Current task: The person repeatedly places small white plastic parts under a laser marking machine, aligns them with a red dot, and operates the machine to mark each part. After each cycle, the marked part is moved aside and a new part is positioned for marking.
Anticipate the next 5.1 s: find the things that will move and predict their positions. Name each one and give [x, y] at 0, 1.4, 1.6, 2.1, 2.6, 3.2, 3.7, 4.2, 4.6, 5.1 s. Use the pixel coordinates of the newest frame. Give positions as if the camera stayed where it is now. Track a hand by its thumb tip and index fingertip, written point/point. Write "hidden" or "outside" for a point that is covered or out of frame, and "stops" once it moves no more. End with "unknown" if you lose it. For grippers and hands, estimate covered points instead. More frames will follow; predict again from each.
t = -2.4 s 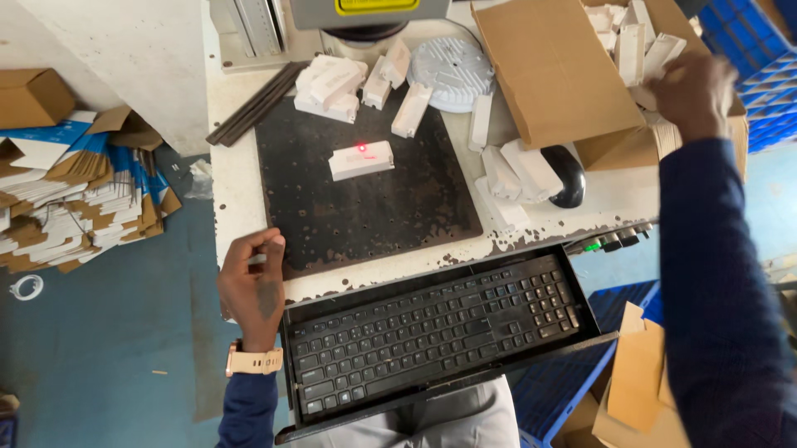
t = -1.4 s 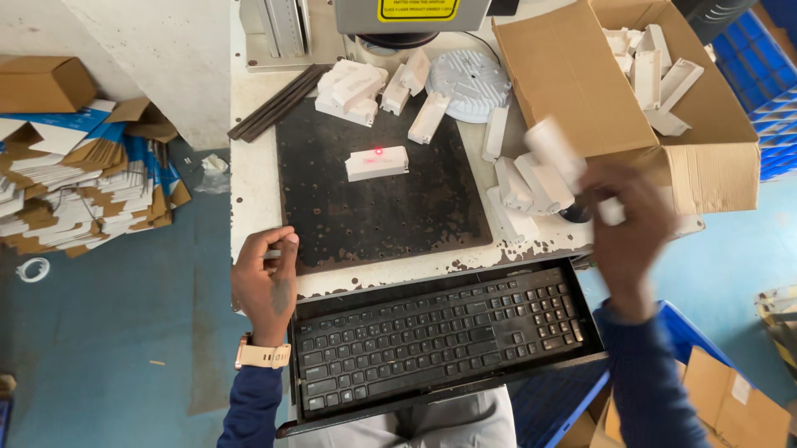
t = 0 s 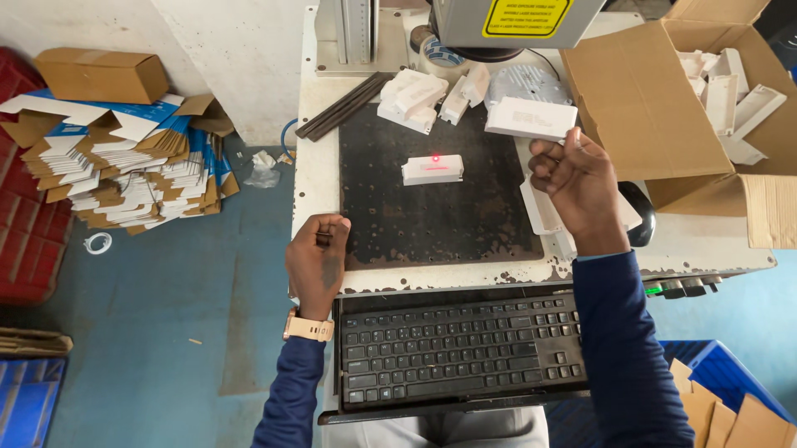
small white plastic housing: [530, 118] [497, 106] [496, 106] [484, 114] stops
small white plastic housing: [432, 169] [432, 169] [432, 169] [432, 169] [432, 174] [461, 86] [458, 79] stops
small white plastic housing: [538, 209] [538, 209] [538, 209] [538, 209] [538, 209] [538, 209] [531, 190] [482, 174] [432, 168] [434, 166]
left hand: [347, 220]/[341, 220] [349, 222]/[343, 222] [349, 221]/[344, 222] [348, 222]/[343, 224] [348, 223]/[343, 222] [348, 223]/[343, 222] [350, 221]/[343, 222] [351, 227]/[345, 228] [382, 204]/[365, 188] [410, 184]/[397, 168]
right hand: [573, 124]/[547, 133] [488, 120]/[485, 129] [489, 119]/[489, 134] [482, 125]/[483, 137] [453, 191]/[457, 154] [466, 118]/[475, 105] [521, 199]/[540, 178] [472, 184]/[488, 141] [446, 186]/[457, 148] [450, 181]/[457, 148]

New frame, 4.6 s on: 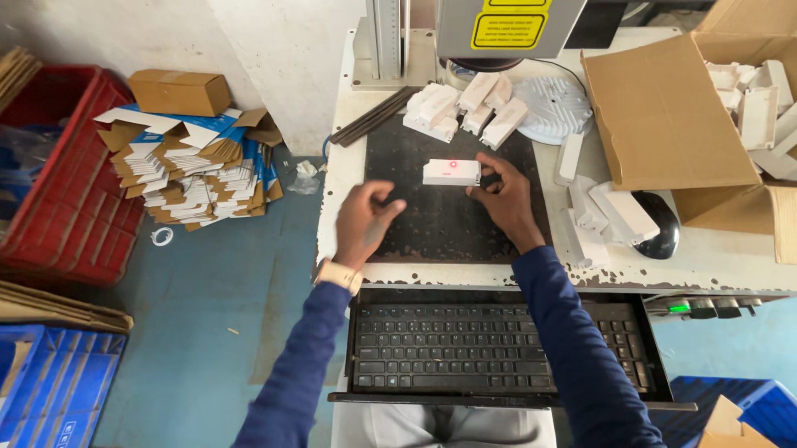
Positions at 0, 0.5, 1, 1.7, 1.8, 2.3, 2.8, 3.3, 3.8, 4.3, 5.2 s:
left hand: [403, 204]/[389, 189] [432, 188]/[421, 173] [431, 185]/[420, 175] [432, 187]/[421, 175] [432, 187]/[421, 175] [437, 193]/[407, 149] [438, 218]/[390, 165] [393, 204]/[409, 195] [415, 216]/[423, 219] stops
right hand: [468, 192]/[480, 156] [472, 187]/[479, 155] [471, 187]/[477, 155] [472, 189]/[479, 155] [472, 188]/[479, 153] [527, 316]/[535, 314] [524, 359]/[528, 361] [500, 230]/[511, 222] [500, 235]/[509, 229] stops

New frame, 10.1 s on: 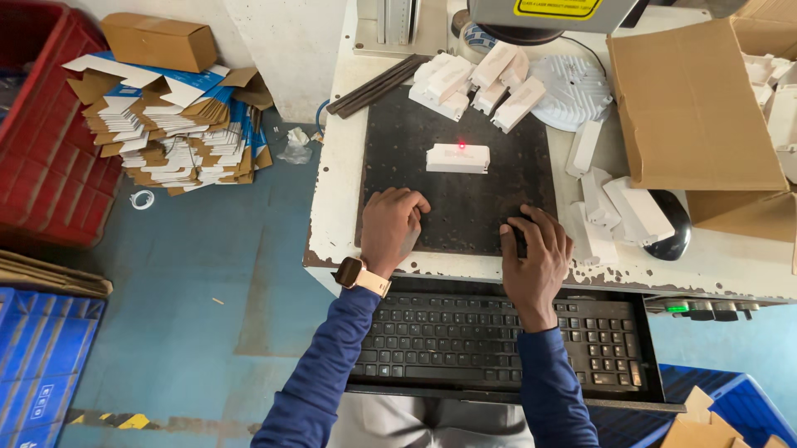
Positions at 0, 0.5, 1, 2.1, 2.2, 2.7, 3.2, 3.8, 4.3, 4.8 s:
small white plastic housing: [457, 158] [457, 158] [457, 158] [456, 155] [451, 145] [445, 165] [496, 159] [489, 104] stops
small white plastic housing: [583, 147] [583, 147] [583, 147] [583, 147] [583, 147] [583, 147] [583, 147] [586, 138] [540, 139] [464, 165]
left hand: [415, 206]/[422, 210] [415, 207]/[422, 211] [415, 205]/[422, 210] [414, 202]/[423, 206] [413, 203]/[422, 206] [416, 202]/[423, 205] [415, 205]/[423, 208] [414, 206]/[423, 208] [408, 204]/[418, 189] [443, 187]/[429, 149]
right hand: [504, 228]/[513, 220] [505, 227]/[513, 222] [504, 227]/[512, 220] [460, 168]/[479, 130] [455, 164]/[468, 129] [452, 185]/[475, 142] [494, 168]/[507, 156] [546, 157]/[558, 147] [537, 155]/[554, 134] [461, 192]/[472, 143]

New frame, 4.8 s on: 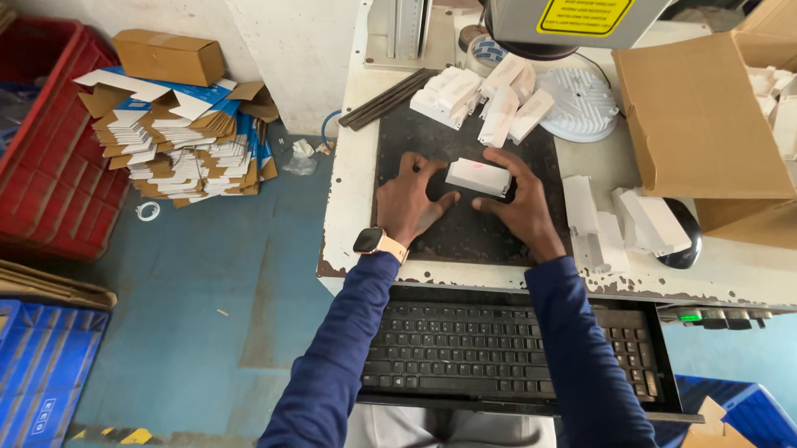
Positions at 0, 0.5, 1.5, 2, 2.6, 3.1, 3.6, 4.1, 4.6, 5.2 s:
left hand: [456, 198]/[442, 161] [452, 185]/[437, 159] [443, 180]/[435, 165] [443, 179]/[434, 165] [427, 180]/[425, 168] [425, 207]/[431, 213] [428, 215]/[434, 221] stops
right hand: [474, 203]/[486, 156] [482, 190]/[496, 158] [490, 181]/[502, 155] [489, 182]/[503, 154] [542, 281]/[551, 269] [536, 385]/[546, 366] [531, 292]/[540, 295] [516, 240]/[527, 247] stops

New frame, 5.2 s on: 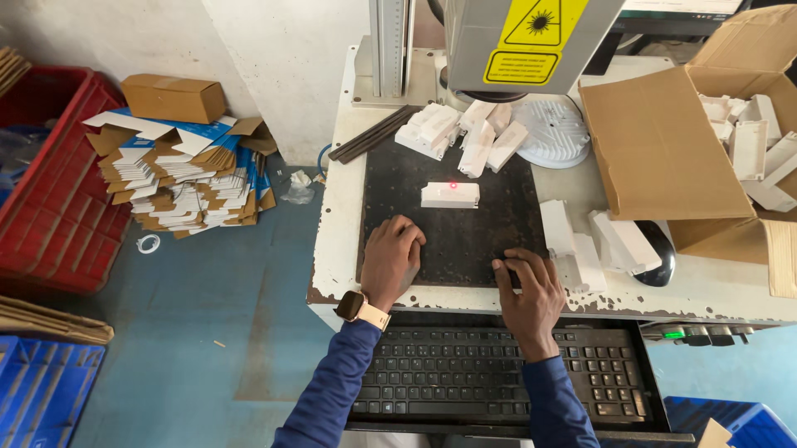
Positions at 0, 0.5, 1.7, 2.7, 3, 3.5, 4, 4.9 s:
left hand: [414, 242]/[418, 241] [415, 242]/[419, 241] [415, 245]/[419, 242] [416, 243]/[420, 242] [416, 243]/[420, 242] [416, 243]/[421, 242] [407, 228]/[413, 230] [402, 181]/[408, 179]

